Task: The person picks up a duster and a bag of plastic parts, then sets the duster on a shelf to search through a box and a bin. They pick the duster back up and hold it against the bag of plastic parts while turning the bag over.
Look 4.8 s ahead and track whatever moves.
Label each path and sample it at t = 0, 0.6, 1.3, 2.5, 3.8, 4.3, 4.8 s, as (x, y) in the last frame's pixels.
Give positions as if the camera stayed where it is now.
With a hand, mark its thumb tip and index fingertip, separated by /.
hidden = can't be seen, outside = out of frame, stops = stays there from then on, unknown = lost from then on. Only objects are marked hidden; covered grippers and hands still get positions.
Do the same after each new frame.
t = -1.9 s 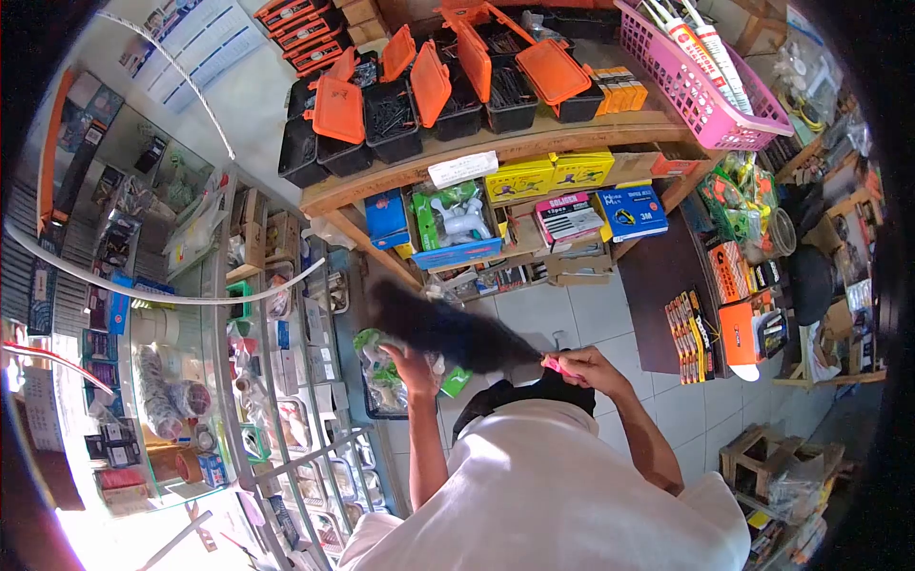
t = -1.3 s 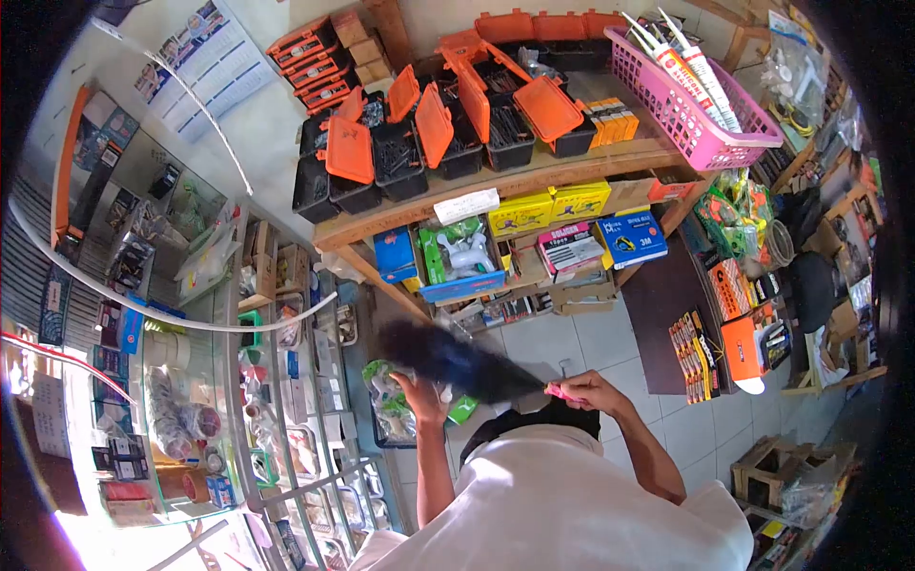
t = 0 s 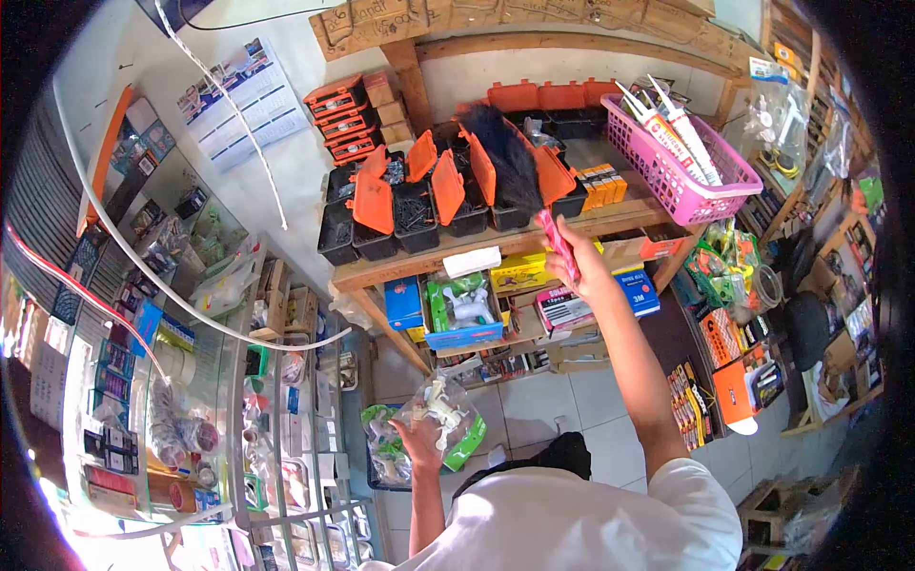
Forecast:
green-topped bag of cream plastic parts: (446, 418) (465, 404) (459, 306) (469, 298) stops
green-topped bag of white and teal plastic parts: hidden hidden hidden hidden (421, 439) (424, 428) (442, 423)
left hand: (391, 419)/(425, 396) (406, 408)/(442, 387) (437, 297)/(438, 292) (476, 302)/(430, 283) (434, 463)/(423, 459) (434, 471)/(429, 470) (420, 444)/(424, 441)
right hand: (562, 218)/(541, 224) (535, 196)/(516, 206) (509, 379)/(502, 385) (491, 408)/(488, 415) (419, 445)/(435, 450) (427, 440)/(439, 442) (456, 436)/(464, 440)

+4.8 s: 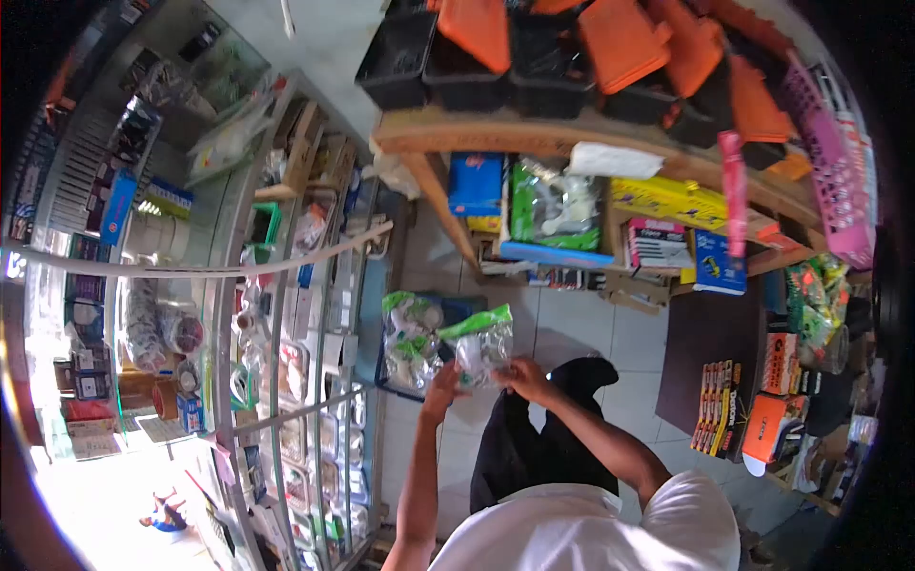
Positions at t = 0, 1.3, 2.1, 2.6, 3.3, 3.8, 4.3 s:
black feather duster with pink handle: (719, 93) (727, 70) (562, 347) (593, 358) (617, 373) (648, 351) (638, 348)
green-topped bag of white and teal plastic parts: (482, 347) (520, 359) (478, 321) (458, 322) (521, 330) (576, 316) (580, 312)
left hand: (450, 369)/(453, 361) (487, 364)/(512, 355) (468, 312)/(494, 305) (421, 327)/(472, 295) (484, 343)/(529, 316) (528, 312)/(560, 289) (533, 303)/(571, 280)
right hand: (496, 371)/(504, 376) (779, 177)/(741, 151) (616, 441)/(615, 445) (646, 425)/(636, 414) (657, 437)/(649, 431) (668, 436)/(663, 444) (670, 423)/(676, 439)

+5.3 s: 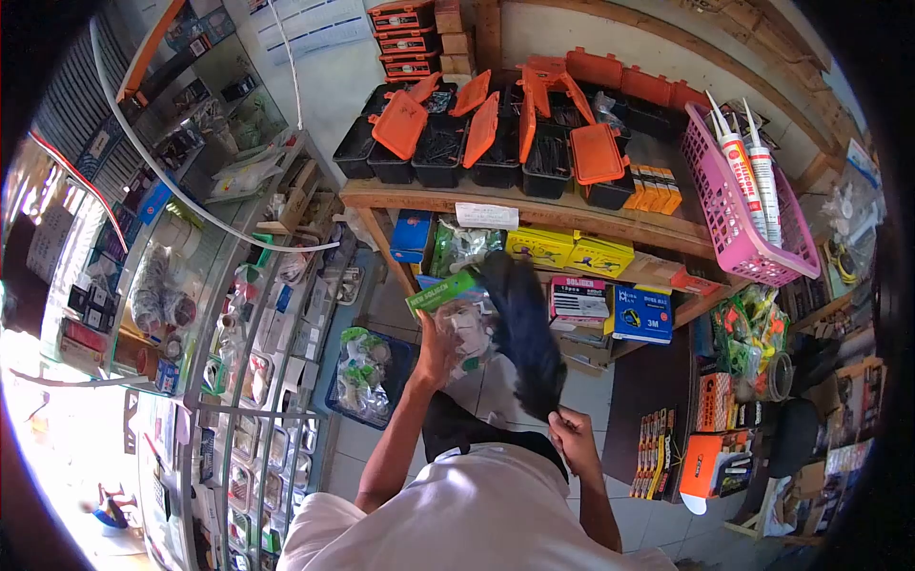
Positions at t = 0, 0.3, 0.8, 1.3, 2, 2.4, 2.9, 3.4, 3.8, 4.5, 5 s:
black feather duster with pink handle: (528, 340) (528, 344) (520, 346) (506, 355) (528, 321) (508, 308) (496, 304) (510, 317) (478, 386) (485, 359) (532, 331)
green-topped bag of white and teal plastic parts: (460, 321) (466, 324) (457, 317) (434, 299) (469, 320) (463, 336) (452, 328) (469, 334) (452, 307) (444, 308) (462, 331)
left hand: (419, 308)/(457, 299) (421, 307)/(464, 299) (419, 302)/(462, 295) (393, 305)/(438, 291) (426, 319)/(463, 306) (447, 327)/(476, 310) (431, 330)/(456, 310) (435, 325)/(464, 309) (407, 305)/(444, 299) (419, 312)/(447, 298) (402, 304)/(446, 297)
right hand: (551, 417)/(554, 435) (555, 417)/(560, 436) (549, 420)/(556, 438) (544, 423)/(552, 440) (530, 398)/(529, 400) (507, 391)/(507, 387) (495, 387)/(501, 397) (518, 398)/(518, 403) (550, 427)/(546, 425) (534, 421)/(532, 421) (557, 410)/(557, 422)

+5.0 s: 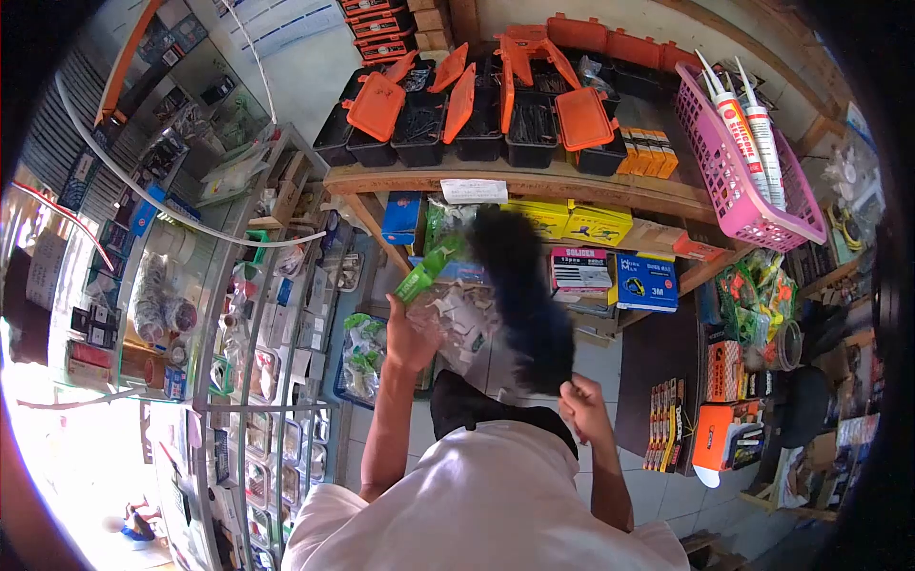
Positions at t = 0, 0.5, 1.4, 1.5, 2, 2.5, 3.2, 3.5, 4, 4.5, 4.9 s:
black feather duster with pink handle: (529, 307) (508, 326) (519, 277) (461, 321) (462, 330) (455, 346) (466, 341) (498, 314) (522, 303) (516, 308) (506, 335)
green-topped bag of white and teal plastic parts: (455, 311) (445, 328) (493, 344) (492, 339) (483, 309) (453, 286) (470, 299) (445, 323) (457, 315) (452, 317) (442, 343)
left hand: (393, 289)/(436, 278) (389, 299)/(432, 286) (472, 337)/(503, 331) (480, 352)/(503, 344) (418, 322)/(456, 299) (415, 307)/(447, 263) (406, 312)/(447, 293) (391, 322)/(443, 300) (395, 320)/(449, 294) (391, 318)/(448, 292) (387, 300)/(430, 286)
right hand: (560, 387)/(560, 400) (553, 387)/(561, 403) (522, 364)/(528, 365) (522, 376)/(524, 369) (516, 400)/(511, 375) (524, 419)/(512, 393) (539, 397)/(529, 371) (555, 384)/(545, 361) (577, 364)/(570, 345) (579, 363)/(571, 344) (589, 373)/(575, 357)

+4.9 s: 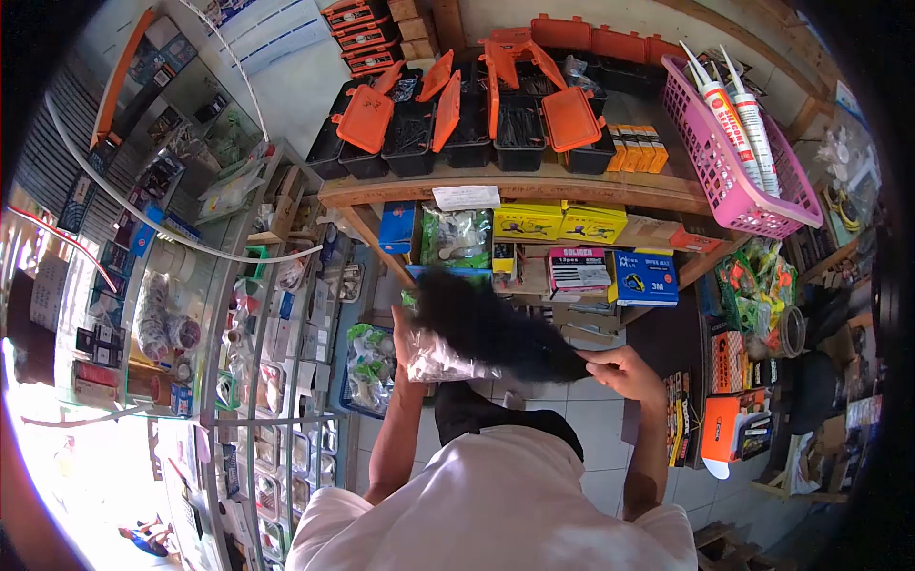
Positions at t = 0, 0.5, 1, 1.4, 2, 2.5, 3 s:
black feather duster with pink handle: (505, 338) (515, 363) (520, 384) (518, 341) (478, 332) (454, 348) (450, 323)
green-topped bag of white and teal plastic parts: (442, 350) (466, 355) (465, 328) (448, 347) (434, 347) (453, 309) (426, 343)
left hand: (386, 309)/(428, 294) (438, 336)/(464, 320) (432, 335)/(470, 325) (394, 320)/(449, 302) (385, 327)/(433, 289) (379, 328)/(414, 290) (371, 330)/(407, 293)
right hand: (589, 372)/(574, 357) (598, 371)/(585, 365) (602, 375)/(589, 371) (591, 372)/(581, 364) (546, 376)/(536, 363) (528, 376)/(522, 362) (524, 362)/(519, 350)

